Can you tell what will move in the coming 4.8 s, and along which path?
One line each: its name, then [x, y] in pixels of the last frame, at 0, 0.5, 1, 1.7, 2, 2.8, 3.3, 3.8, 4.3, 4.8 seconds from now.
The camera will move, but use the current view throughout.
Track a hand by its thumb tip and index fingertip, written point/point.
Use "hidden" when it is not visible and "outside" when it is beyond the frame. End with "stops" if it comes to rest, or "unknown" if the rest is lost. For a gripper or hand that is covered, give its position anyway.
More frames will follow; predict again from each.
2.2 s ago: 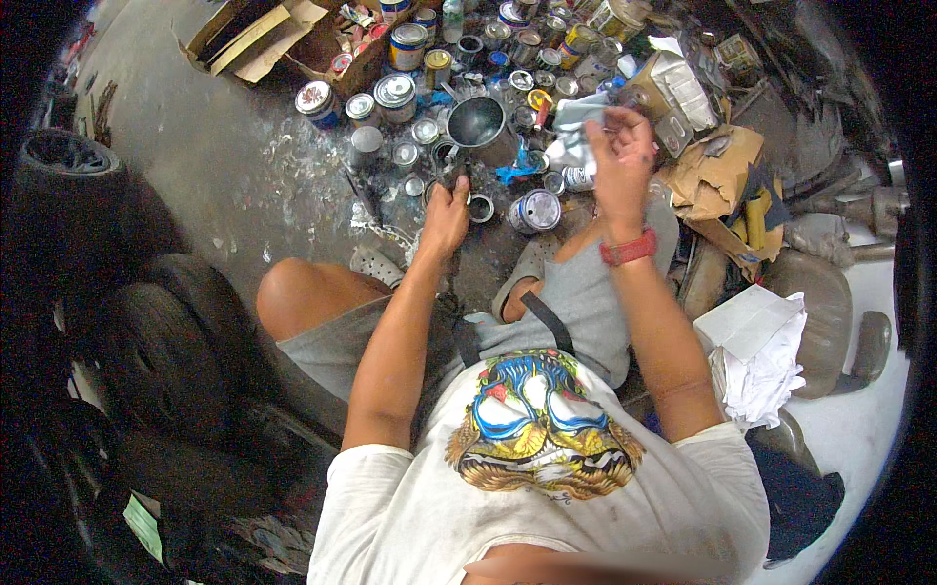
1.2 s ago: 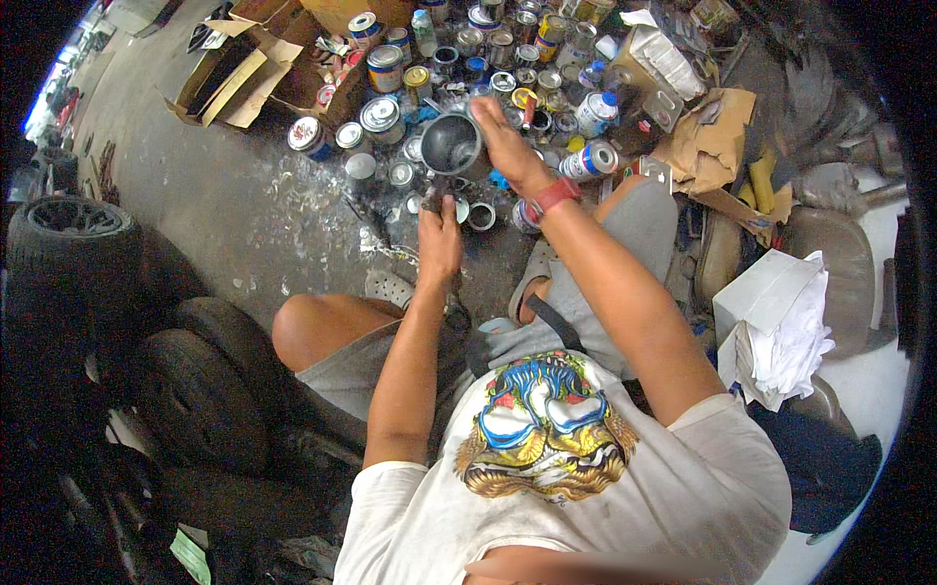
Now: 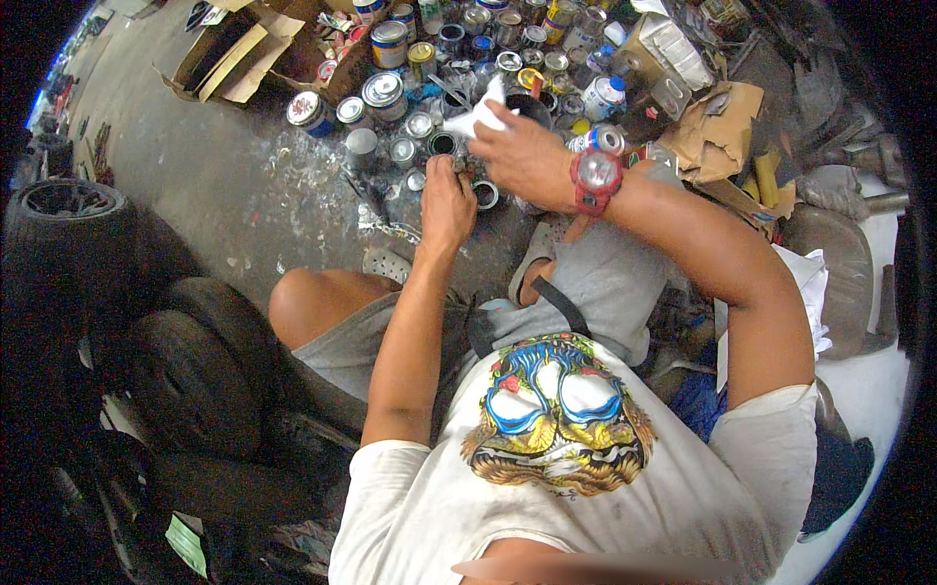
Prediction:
paint spray gun with metal cup: [515, 123] [502, 138] [402, 173] [402, 234] [408, 233] [456, 210] stops
paint-stained white rag: [477, 116] [468, 146] [460, 173] [482, 181] [476, 189] [458, 142] [451, 156] [450, 156] [463, 146] [471, 133]
round spray cup lid: [457, 189] [457, 189] [457, 189] [457, 189] [457, 189] [442, 160] [436, 148] [442, 127] [448, 117] [451, 128]
left hand: [462, 176]/[454, 162] [463, 176]/[454, 162] [423, 208]/[399, 202] [427, 254]/[417, 260] [431, 256]/[418, 262] [417, 162]/[419, 134] [408, 146]/[413, 126] [423, 130]/[409, 109] [428, 122]/[417, 99] [416, 122]/[424, 109]
right hand: [502, 174]/[501, 166] [515, 101]/[499, 108] [480, 146]/[470, 146] [477, 182]/[489, 178] [470, 194]/[483, 187] [454, 150]/[460, 134] [459, 166]/[443, 158] [450, 138]/[451, 140] [456, 156]/[440, 144] [477, 127]/[452, 119]

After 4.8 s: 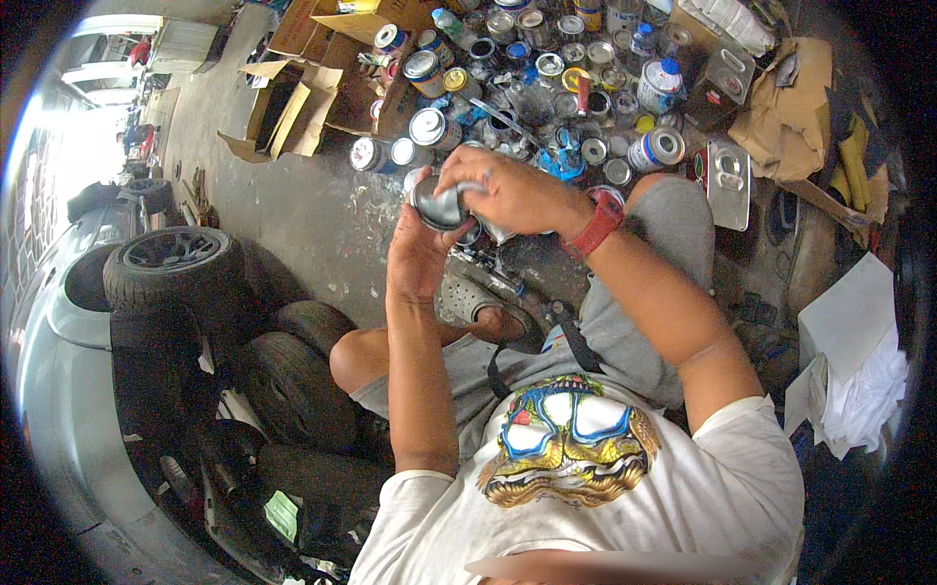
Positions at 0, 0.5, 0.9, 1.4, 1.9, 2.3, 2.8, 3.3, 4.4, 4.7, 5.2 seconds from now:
paint-stained white rag: [461, 202] [452, 203] [453, 191] [478, 228] [444, 190] [460, 213] [457, 213] [461, 208] [466, 207] [462, 206] [474, 195]
round spray cup lid: [438, 203] [424, 194] [441, 197] [438, 190] [431, 191] [422, 189] [422, 188] [435, 182] [441, 192] [436, 189] [451, 174]
left hand: [408, 203]/[429, 172] [398, 200]/[416, 164] [417, 195]/[426, 165] [429, 196]/[427, 165] [397, 189]/[424, 163] [403, 186]/[411, 163] [389, 178]/[425, 162] [403, 171]/[427, 155] [414, 174]/[425, 157] [404, 170]/[425, 150] [436, 171]/[438, 150]
right hand: [466, 195]/[440, 192] [447, 230]/[444, 199] [457, 199]/[451, 187] [458, 203]/[463, 207] [448, 205]/[437, 186] [448, 216]/[446, 183] [451, 216]/[450, 191] [445, 193]/[449, 174] [456, 196]/[449, 185] [457, 190]/[452, 184] [459, 172]/[456, 169]

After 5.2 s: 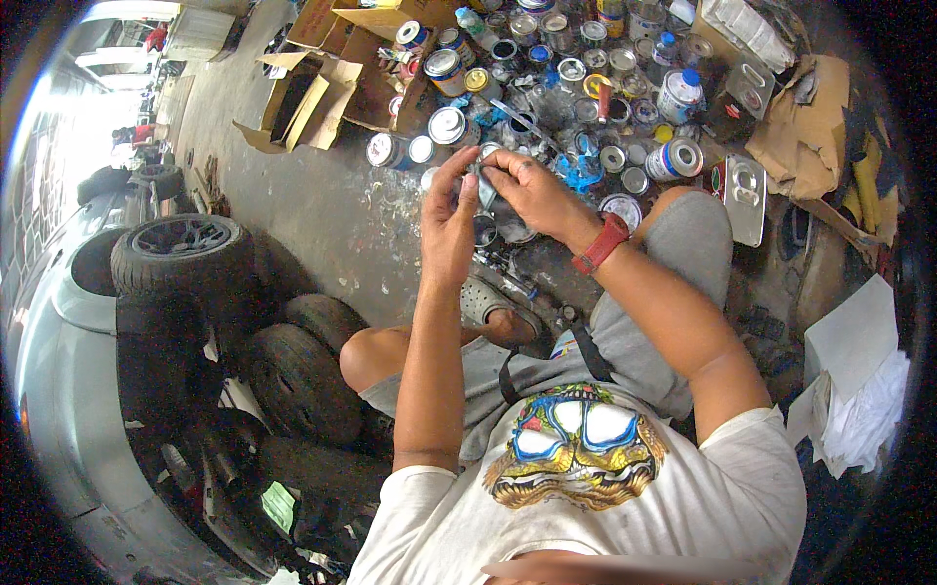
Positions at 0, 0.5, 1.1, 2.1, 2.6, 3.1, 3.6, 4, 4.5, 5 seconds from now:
paint-stained white rag: [495, 197] [482, 179] [475, 201] [481, 174] [493, 182] [481, 160] [486, 184] [499, 171] [488, 194] [480, 194]
round spray cup lid: [473, 175] [469, 186] [458, 196] [462, 185] [468, 189] [470, 182] [469, 188] [461, 177] [451, 178] [445, 182]
left hand: [459, 172]/[461, 150] [449, 169]/[458, 153] [432, 181]/[450, 164] [440, 170]/[447, 154] [432, 183]/[451, 174] [452, 186]/[455, 182] [456, 185]/[458, 186] [442, 183]/[446, 183] [432, 185]/[434, 179] [407, 175]/[438, 170]
right hand: [482, 174]/[478, 171] [476, 174]/[477, 164] [478, 188]/[476, 183] [482, 167]/[476, 168] [490, 157]/[481, 161] [487, 172]/[483, 149] [488, 167]/[476, 153] [490, 170]/[488, 157] [480, 167]/[475, 155] [471, 193]/[464, 174]

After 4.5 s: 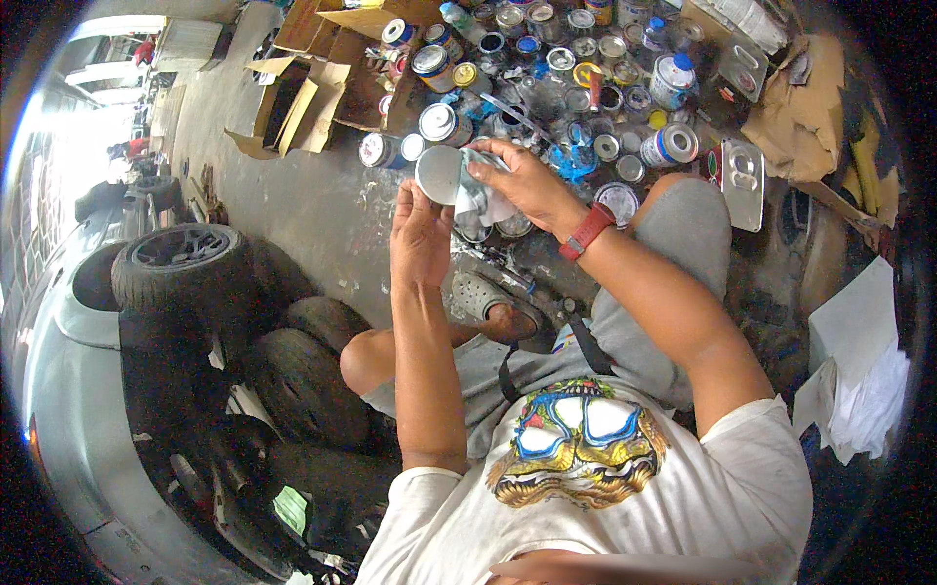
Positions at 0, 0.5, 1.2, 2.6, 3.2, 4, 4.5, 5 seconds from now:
paint-stained white rag: [479, 190] [469, 191] [469, 192] [471, 193] [487, 172] [459, 208] [489, 207] [500, 197]
round spray cup lid: [441, 175] [434, 180] [440, 179] [450, 187] [457, 194] [436, 186] [448, 182] [487, 197]
left hand: [421, 184]/[424, 178] [395, 176]/[427, 168] [436, 179]/[426, 160] [426, 169]/[444, 155] [436, 180]/[439, 159] [414, 172]/[423, 154] [455, 185]/[423, 145] [504, 221]/[463, 159]
right hand: [470, 163]/[464, 151] [460, 191]/[452, 172] [457, 187]/[450, 166] [465, 180]/[453, 150] [470, 157]/[484, 128] [454, 196]/[455, 183] [464, 199]/[459, 181] [476, 174]/[473, 162]

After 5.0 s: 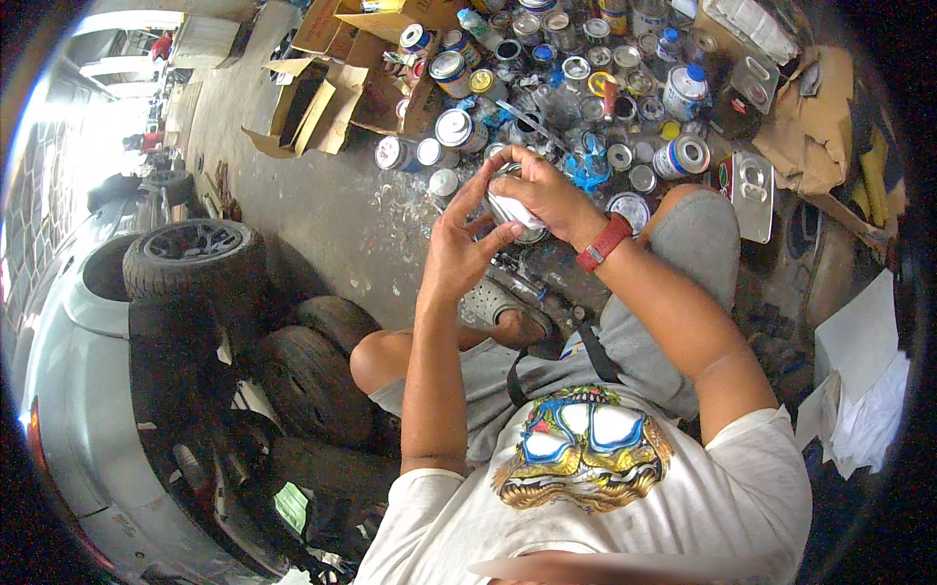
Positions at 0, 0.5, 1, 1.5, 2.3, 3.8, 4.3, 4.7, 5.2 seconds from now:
paint-stained white rag: [514, 205] [483, 219] [509, 201] [526, 184] [491, 183] [516, 192] [496, 200] [503, 214] [509, 199]
round spray cup lid: [501, 205] [460, 209] [477, 205] [483, 190] [478, 185] [475, 182] [473, 203] [479, 203] [488, 203]
left hand: [517, 228]/[479, 166] [438, 208]/[463, 179] [473, 208]/[469, 178] [484, 203]/[444, 166] [477, 193]/[486, 188] [451, 195]/[463, 185] [458, 202]/[464, 183] [469, 200]/[476, 186] [479, 203]/[483, 186]
right hand: [491, 182]/[488, 169] [478, 218]/[468, 205] [491, 200]/[495, 191] [501, 159]/[504, 146] [478, 191]/[465, 178] [491, 192]/[499, 174] [489, 198]/[478, 181] [495, 205]/[490, 189] [489, 194]/[500, 171]

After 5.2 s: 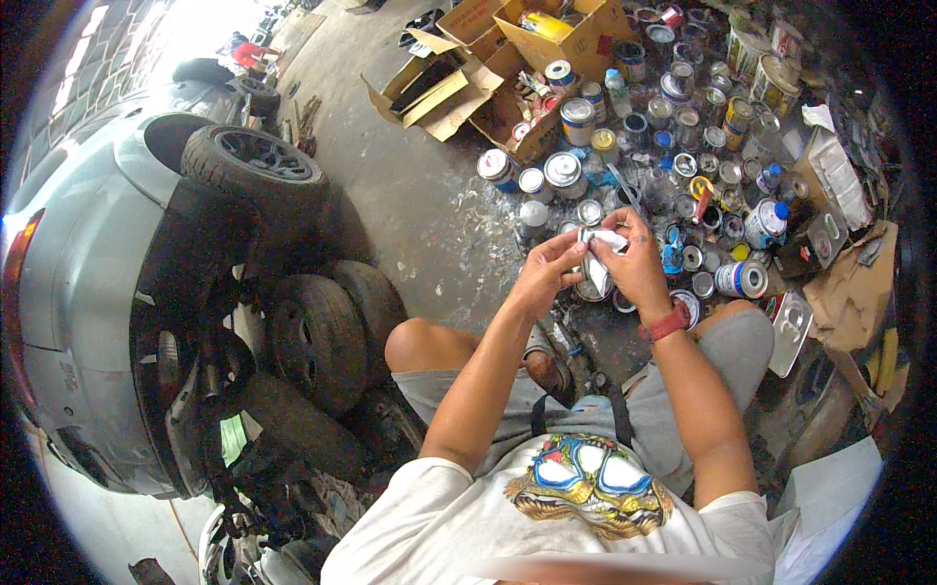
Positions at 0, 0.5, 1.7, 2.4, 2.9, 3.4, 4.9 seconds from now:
paint spray gun with metal cup: [561, 322] [561, 322] [561, 322] [561, 322] [561, 322] [550, 300] [549, 225]
paint-stained white rag: [605, 253] [600, 254] [636, 224] [627, 225] [629, 225] [649, 212] [621, 221]
round spray cup lid: [586, 249] [583, 249] [556, 277] [559, 278] [559, 277] [549, 285] [494, 198]
left hand: [581, 245]/[584, 232] [583, 246]/[583, 231] [559, 296]/[555, 260] [557, 291]/[564, 261] [564, 297]/[560, 254] [563, 314]/[560, 332] [533, 225]/[534, 229]
right hand: [592, 241]/[607, 227] [593, 240]/[606, 222] [645, 208]/[648, 198] [631, 211]/[633, 201] [632, 209]/[635, 201] [641, 196]/[660, 187] [616, 201]/[614, 197]

